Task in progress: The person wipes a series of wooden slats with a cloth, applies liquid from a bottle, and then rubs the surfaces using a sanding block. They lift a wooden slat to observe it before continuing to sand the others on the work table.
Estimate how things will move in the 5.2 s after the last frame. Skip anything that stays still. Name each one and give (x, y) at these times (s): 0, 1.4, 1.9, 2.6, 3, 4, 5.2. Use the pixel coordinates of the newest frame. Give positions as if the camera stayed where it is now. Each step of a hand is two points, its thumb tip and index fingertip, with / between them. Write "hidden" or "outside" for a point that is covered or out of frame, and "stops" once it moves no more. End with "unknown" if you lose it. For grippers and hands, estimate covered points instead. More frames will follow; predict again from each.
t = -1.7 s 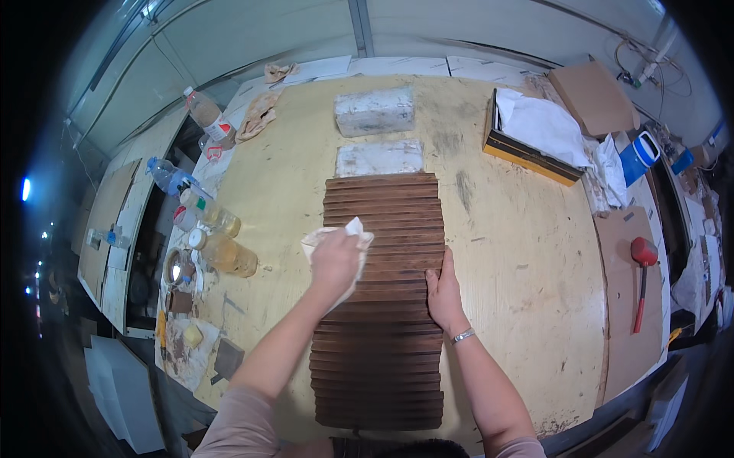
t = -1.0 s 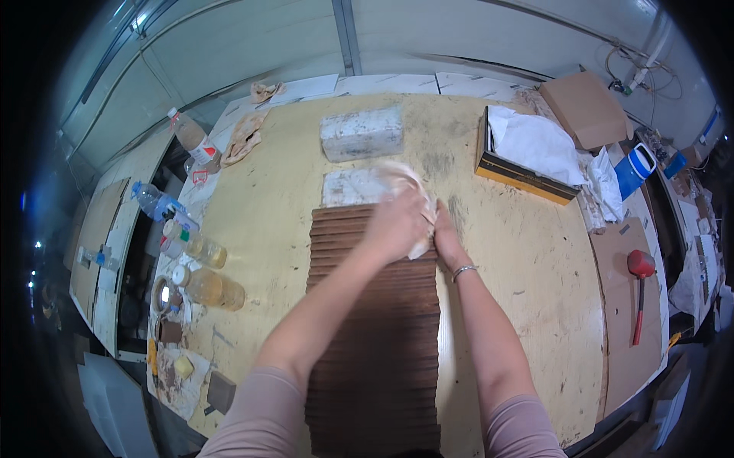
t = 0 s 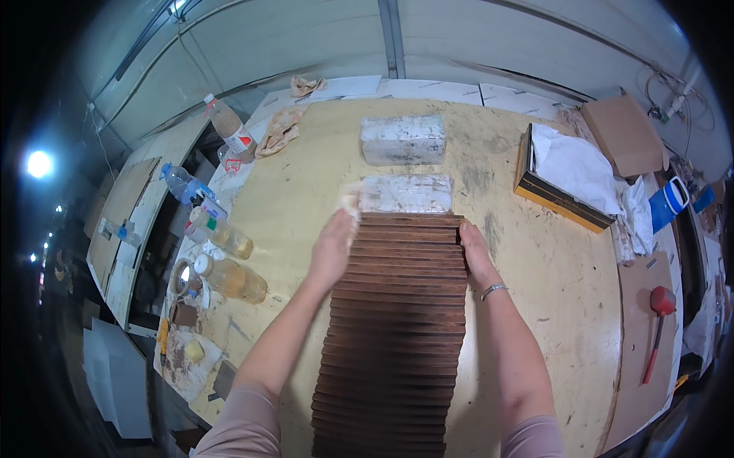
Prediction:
stained white cloth: (349, 211) (443, 222) (336, 223) (351, 247) (386, 237) (391, 236) (366, 272)
left hand: (348, 227)/(349, 212) (438, 240)/(452, 220) (330, 216)/(336, 204) (344, 208)/(355, 208) (419, 236)/(430, 213) (392, 221)/(404, 208) (356, 268)/(372, 254)

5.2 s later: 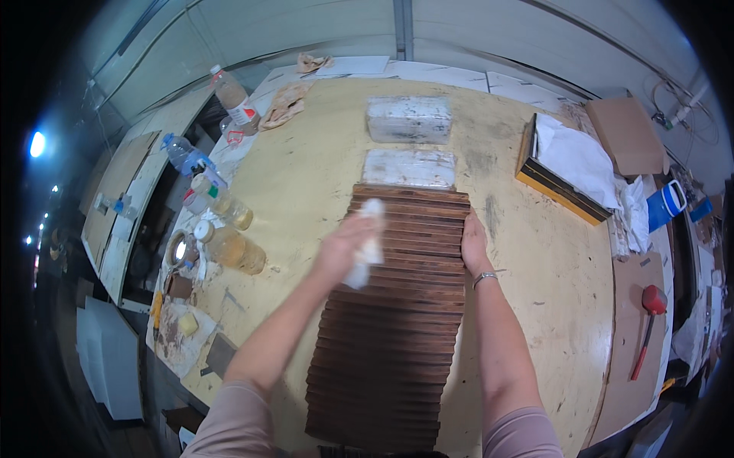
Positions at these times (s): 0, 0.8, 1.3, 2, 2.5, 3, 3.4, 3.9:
stained white cloth: (367, 243) (299, 346) stops
small yellow block: (187, 324) (186, 322) (403, 218) (422, 215) (326, 234) (357, 233) (399, 234) (205, 309)
left hand: (354, 242)/(372, 229) (195, 329)/(184, 315) (398, 230)/(402, 205) (403, 217)/(422, 206) (318, 244)/(328, 223) (365, 238)/(367, 214) (389, 240)/(406, 221) (214, 314)/(207, 295)
right hand: (466, 216)/(465, 206) (482, 213)/(486, 207) (468, 215)/(465, 206) (465, 216)/(465, 206) (468, 216)/(466, 206) (472, 212)/(472, 204) (472, 212)/(468, 203) (477, 208)/(472, 205)

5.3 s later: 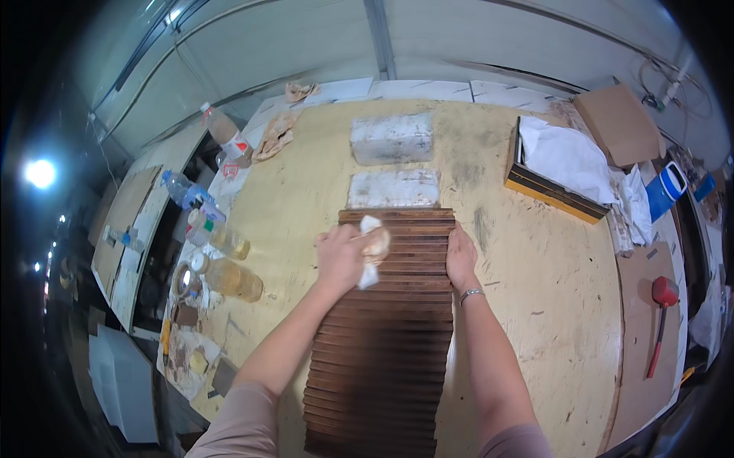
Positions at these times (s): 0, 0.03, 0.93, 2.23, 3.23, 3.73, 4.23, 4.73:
stained white cloth: (370, 248) (371, 247) (317, 213) (331, 224) (324, 253) (306, 259) (318, 270) (307, 228)
left hand: (397, 243)/(407, 232) (395, 237)/(405, 227) (330, 224)/(335, 216) (332, 236)/(346, 224) (326, 259)/(331, 250) (319, 257)/(323, 248) (330, 262)/(336, 242) (333, 231)/(342, 228)
right hand: (453, 232)/(453, 221) (453, 232)/(454, 221) (457, 232)/(455, 221) (460, 233)/(459, 222) (435, 239)/(453, 212) (417, 245)/(437, 210) (432, 236)/(455, 207) unknown

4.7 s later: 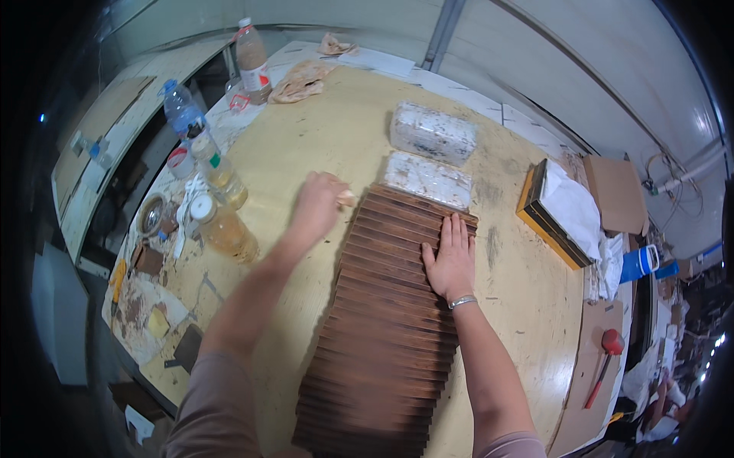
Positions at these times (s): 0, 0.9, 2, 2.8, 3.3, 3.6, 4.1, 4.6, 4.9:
stained white cloth: (344, 199) (368, 233) (320, 237) (336, 261) (374, 278) (399, 288) (362, 269) (329, 257) (385, 268)
left hand: (357, 207)/(368, 207) (357, 239)/(366, 237) (330, 249)/(331, 240) (329, 264)/(339, 249) (361, 300)/(392, 288) (367, 302)/(392, 299) (356, 279)/(365, 277) (376, 271)/(372, 255) (406, 291)/(413, 281)

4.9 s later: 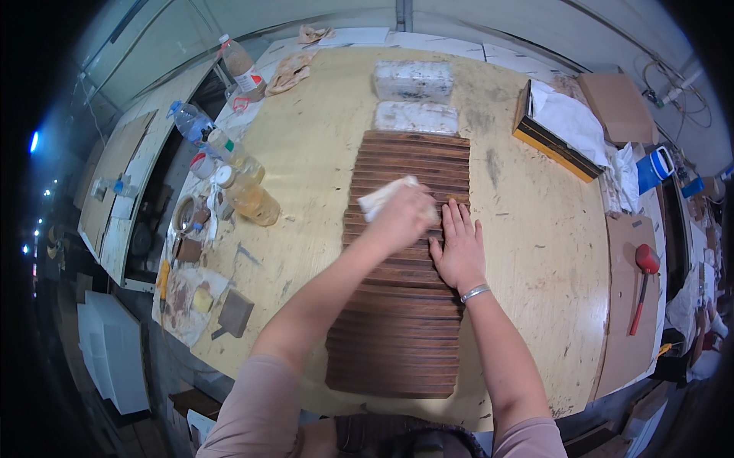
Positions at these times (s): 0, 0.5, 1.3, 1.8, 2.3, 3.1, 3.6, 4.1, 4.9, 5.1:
stained white cloth: (390, 199) (403, 262) (294, 272) (287, 289) stops
small yellow block: (202, 300) (202, 300) (202, 300) (202, 300) (202, 300) (209, 291) (270, 270) (390, 272) (320, 267) (349, 272)
left hand: (414, 217)/(419, 207) (388, 275)/(401, 272) (307, 284)/(309, 271) (285, 326)/(288, 318) (234, 313)/(236, 306) (219, 292)/(206, 281) (268, 279)/(270, 258) (386, 279)/(388, 254) (337, 277)/(338, 255) (344, 282)/(350, 261)

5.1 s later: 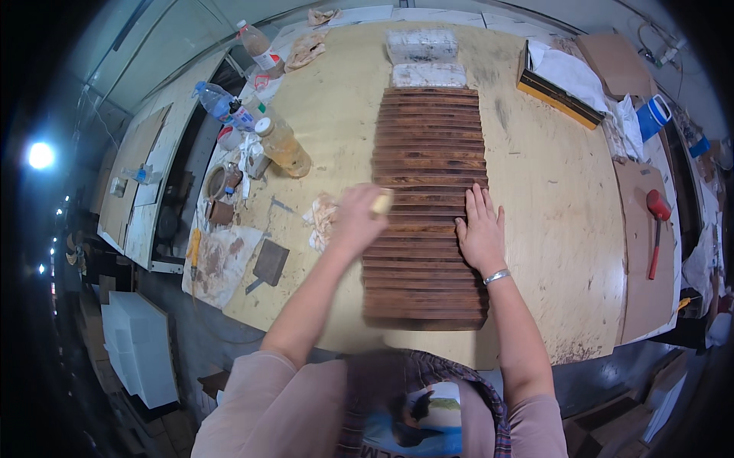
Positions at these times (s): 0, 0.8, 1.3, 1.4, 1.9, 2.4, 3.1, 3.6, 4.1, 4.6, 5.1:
stained white cloth: (322, 219) (322, 219) (322, 219) (322, 219) (418, 248) (379, 275) (449, 272) (445, 284) (380, 274) (460, 219) (485, 175)
small yellow block: (382, 202) (350, 176) (261, 215) (259, 218) (252, 233) stops
left hand: (377, 216)/(381, 195) (355, 187)/(354, 167) (270, 221)/(262, 201) (284, 227)/(274, 204) (399, 253)/(416, 248) (359, 284)/(370, 283) (418, 287)/(435, 282) (417, 304)/(439, 295) (368, 288)/(383, 282) (439, 231)/(449, 212) (457, 186)/(466, 171)

